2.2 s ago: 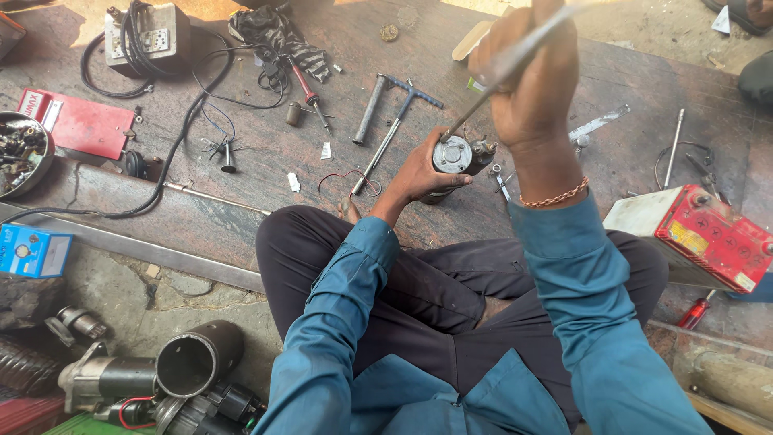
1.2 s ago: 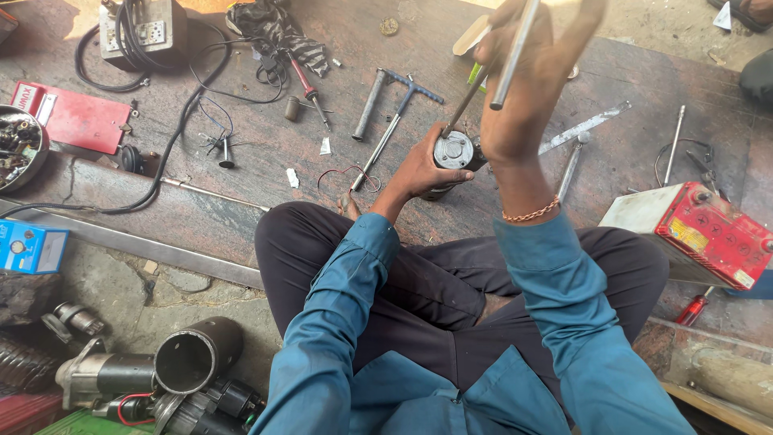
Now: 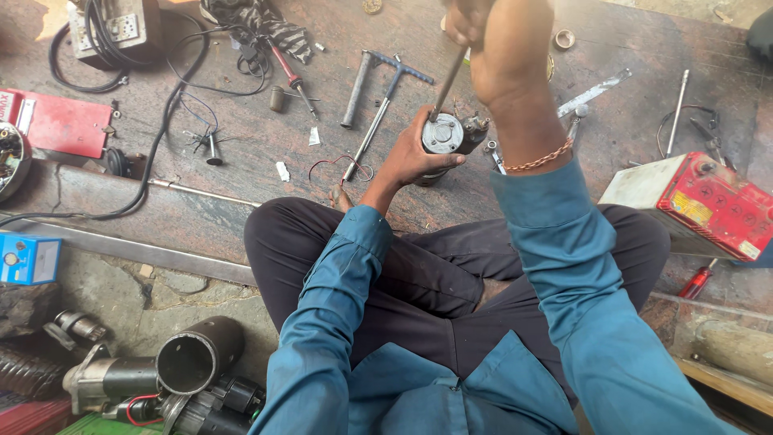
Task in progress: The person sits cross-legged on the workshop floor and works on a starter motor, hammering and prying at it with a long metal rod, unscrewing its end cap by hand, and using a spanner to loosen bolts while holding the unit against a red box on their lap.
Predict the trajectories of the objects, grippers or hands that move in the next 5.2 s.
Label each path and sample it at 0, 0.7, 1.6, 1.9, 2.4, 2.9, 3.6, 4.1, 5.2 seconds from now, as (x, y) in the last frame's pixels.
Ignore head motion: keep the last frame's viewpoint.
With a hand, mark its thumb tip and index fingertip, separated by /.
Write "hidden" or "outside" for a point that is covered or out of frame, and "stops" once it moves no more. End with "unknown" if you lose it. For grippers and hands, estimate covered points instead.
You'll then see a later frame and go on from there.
steel T-handle socket wrench: (461, 56) (458, 59) (454, 44) (461, 26) (462, 38) (459, 48) (459, 45) (515, 61) (572, 113)
long thin through bolt: hidden hidden hidden hidden hidden hidden hidden (422, 119) (436, 110)
left hand: (462, 163)/(448, 114) (453, 138)/(440, 89) (446, 119)/(430, 92) (438, 116)/(443, 100) (441, 121)/(443, 102) (445, 119)/(439, 102) (447, 116)/(442, 89) (437, 121)/(438, 108) (441, 79)/(430, 76)
right hand: outside/(485, 12) outside/(462, 5) (490, 7)/(434, 31) (462, 52)/(443, 33) (445, 59)/(441, 47) (437, 64)/(432, 56) (442, 68)/(431, 52) (560, 21)/(518, 25) (566, 106)/(553, 111)

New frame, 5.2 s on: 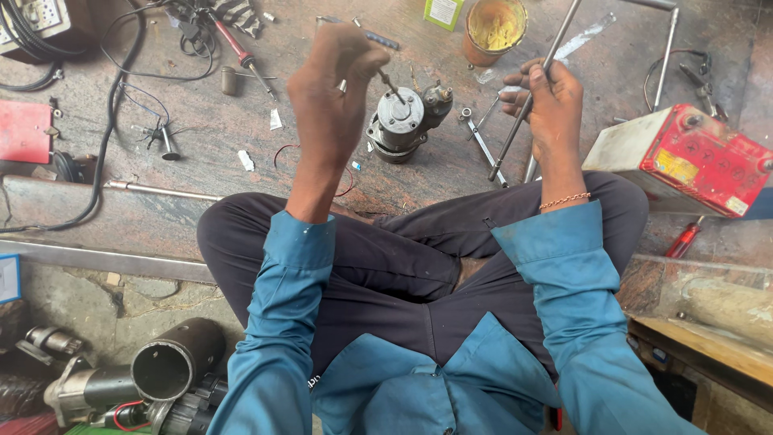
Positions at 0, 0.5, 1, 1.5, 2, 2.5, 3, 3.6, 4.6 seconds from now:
steel T-handle socket wrench: (543, 73) (548, 84) (550, 89) (542, 94) (528, 116) (516, 115) stops
long thin through bolt: (389, 83) (428, 106) (457, 122) (444, 91) stops
left hand: (381, 50)/(369, 46) (460, 144)/(450, 133) (472, 190)/(458, 164) (405, 173)/(389, 152) (365, 169)/(346, 155) (377, 177)/(359, 162) (378, 176)/(361, 160) (376, 177)/(356, 161) (380, 158)/(356, 116)
right hand: (537, 65)/(524, 71) (546, 63)/(535, 67) (540, 67)/(532, 68) (534, 99)/(532, 94) (525, 105)/(541, 94) (478, 123)/(468, 103) (486, 116)/(471, 85) (505, 132)/(524, 121) (482, 131)/(495, 131)

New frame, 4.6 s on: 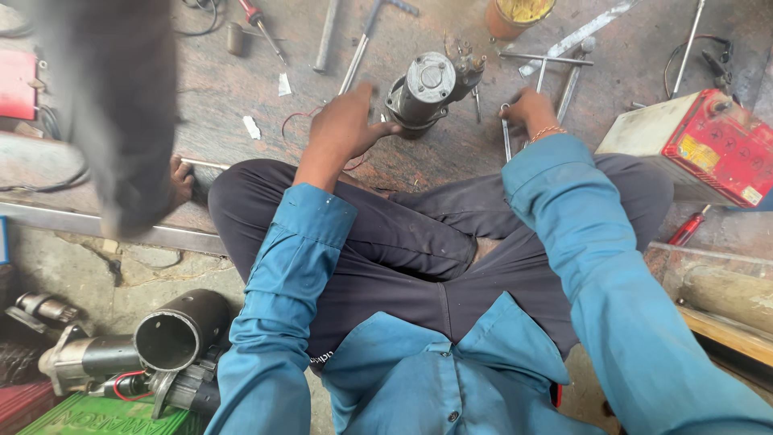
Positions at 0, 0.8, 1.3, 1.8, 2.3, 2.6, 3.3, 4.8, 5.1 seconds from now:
steel T-handle socket wrench: (539, 87) (539, 87) (539, 87) (539, 87) (539, 87) (539, 87) (536, 92) (528, 140) (493, 145)
dark motor cylinder with silver end cap: (430, 80) (428, 78) (431, 81) (426, 73) (428, 80) (432, 88) (419, 78) (383, 46) (361, 61)
left hand: (400, 130)/(377, 83) (448, 109)/(423, 56) (448, 116)/(425, 54) (446, 105)/(423, 54) (447, 112)/(423, 56) (442, 112)/(419, 54) (439, 103)/(407, 55) (384, 28)/(375, 13) (338, 36)/(359, 43)
right hand: (498, 110)/(511, 110) (448, 101)/(456, 51) (445, 104)/(460, 60) (448, 99)/(469, 49) (447, 101)/(465, 54) (451, 98)/(461, 48) (500, 111)/(517, 111) (510, 175)/(523, 145) (488, 181)/(501, 150)

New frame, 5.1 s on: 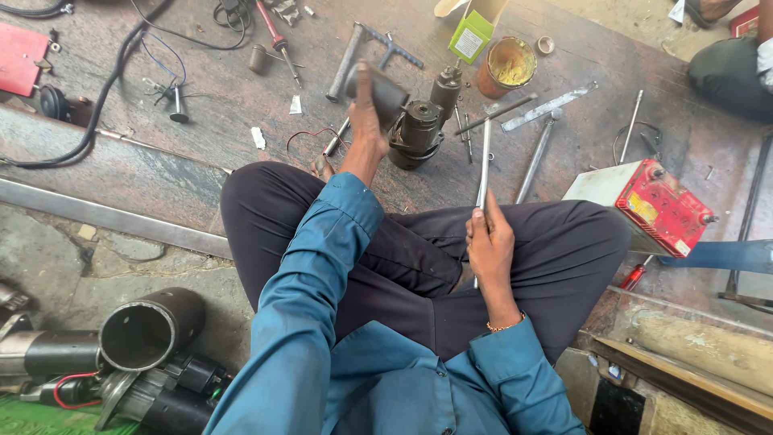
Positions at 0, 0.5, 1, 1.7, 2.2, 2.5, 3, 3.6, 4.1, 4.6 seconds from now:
steel T-handle socket wrench: (483, 179) (512, 166) (522, 144) (519, 150) stops
dark motor cylinder with silver end cap: (377, 93) (363, 100) (366, 105) (366, 99) (367, 102) (368, 99) (368, 108) (374, 101) (382, 92) (397, 94)
left hand: (362, 68)/(372, 80) (326, 75)/(372, 86) (335, 80)/(375, 94) (389, 99)/(347, 80) (389, 115)/(355, 89) (390, 113)/(354, 84) (388, 116)/(354, 88) (390, 114)/(363, 68) (392, 100)/(374, 60) (390, 87)/(380, 72)
right hand: (477, 210)/(488, 184) (504, 188)/(508, 172) (534, 175)/(537, 165) (440, 108)/(463, 70) (438, 125)/(451, 91) (436, 147)/(450, 108) (436, 149)/(445, 114) (437, 151)/(449, 115) stops

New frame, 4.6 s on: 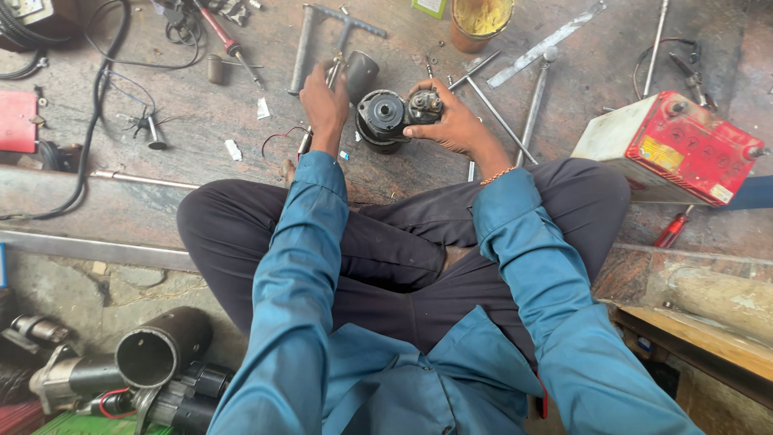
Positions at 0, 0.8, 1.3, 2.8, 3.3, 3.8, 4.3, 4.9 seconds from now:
starter motor body with solenoid: (394, 115) (397, 111) (404, 119) (366, 131) (331, 128) (371, 112) (367, 102) (325, 87)
red and white battery: (670, 147) (670, 147) (670, 147) (670, 147) (660, 146) (575, 121) (509, 119) (495, 125)
left hand: (347, 69)/(335, 55) (371, 95)/(374, 99) (393, 116)/(389, 80) (396, 177)/(346, 92) (361, 163)/(317, 84) (401, 158)/(353, 63) (378, 146)/(312, 52) (322, 95)/(280, 69)
right hand: (406, 135)/(412, 95) (445, 72)/(412, 100) (431, 116)/(435, 113) (625, 124)/(618, 108) (686, 143)/(738, 124) (603, 139)/(637, 105) (525, 131)/(558, 125) (499, 149)/(543, 154)

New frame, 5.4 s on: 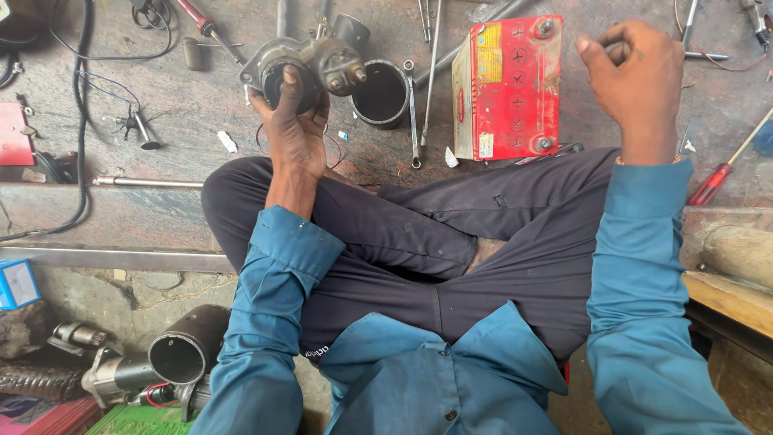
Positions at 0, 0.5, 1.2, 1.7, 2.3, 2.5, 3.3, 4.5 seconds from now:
steel T-handle socket wrench: (432, 66) (432, 66) (432, 66) (432, 66) (436, 53) (433, 67) (564, 77) (564, 25)
starter motor body with solenoid: (300, 75) (309, 78) (325, 83) (322, 87) (332, 84) (354, 92) (417, 106) (502, 41)
left hand: (289, 74)/(258, 68) (304, 80)/(262, 66) (327, 81)/(272, 64) (323, 84)/(270, 73) (372, 106)/(290, 51) (386, 119)/(324, 57) (424, 166)/(372, 30) (488, 85)/outside
right hand: (588, 45)/(604, 49) (662, 30)/(663, 37) (554, 146)/(550, 150) (678, 76)/(666, 77) (402, 126)/(414, 128) (396, 130)/(410, 116) (532, 106)/(498, 104) (530, 59)/(531, 41)

